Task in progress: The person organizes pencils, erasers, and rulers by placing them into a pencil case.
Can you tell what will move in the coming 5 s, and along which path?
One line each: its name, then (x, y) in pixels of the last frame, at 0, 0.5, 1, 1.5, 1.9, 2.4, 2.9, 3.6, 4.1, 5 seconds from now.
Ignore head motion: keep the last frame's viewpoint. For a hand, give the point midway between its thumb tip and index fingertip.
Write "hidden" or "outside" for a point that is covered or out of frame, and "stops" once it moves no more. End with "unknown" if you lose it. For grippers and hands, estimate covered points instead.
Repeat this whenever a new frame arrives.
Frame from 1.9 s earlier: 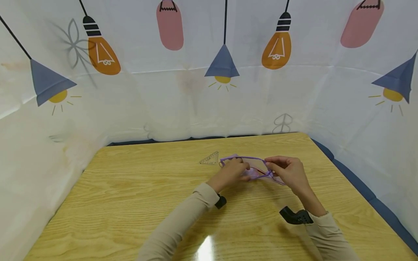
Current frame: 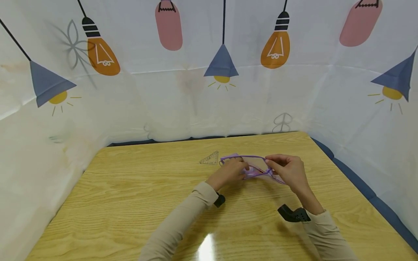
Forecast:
left hand: (249, 175) (247, 174) (240, 171) (231, 167) (225, 163) (218, 158) (213, 154) (214, 154) (213, 158) (214, 160)

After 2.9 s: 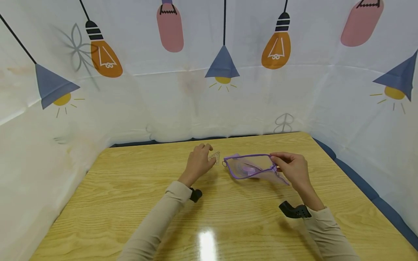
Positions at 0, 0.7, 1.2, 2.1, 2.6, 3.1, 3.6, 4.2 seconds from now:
left hand: (214, 154) (215, 155) (215, 158) (215, 160) (215, 162) stops

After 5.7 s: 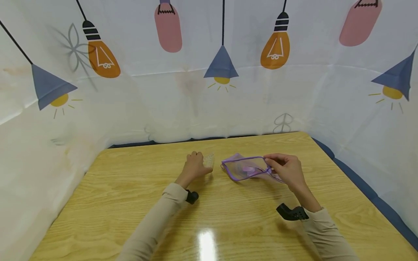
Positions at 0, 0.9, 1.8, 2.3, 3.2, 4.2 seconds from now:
clear triangle ruler: (209, 161) (210, 163) (217, 167) (223, 170) (233, 173) (240, 173)
left hand: (207, 167) (210, 166) (217, 171) (222, 176) (233, 181) (242, 179)
right hand: (268, 160) (266, 160) (264, 160) (263, 161) (261, 162) (260, 164)

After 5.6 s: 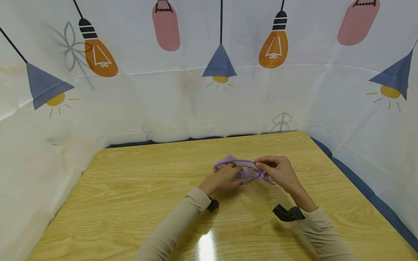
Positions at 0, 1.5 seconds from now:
purple mesh pencil case: (244, 170) (235, 168)
left hand: (246, 177) (212, 175)

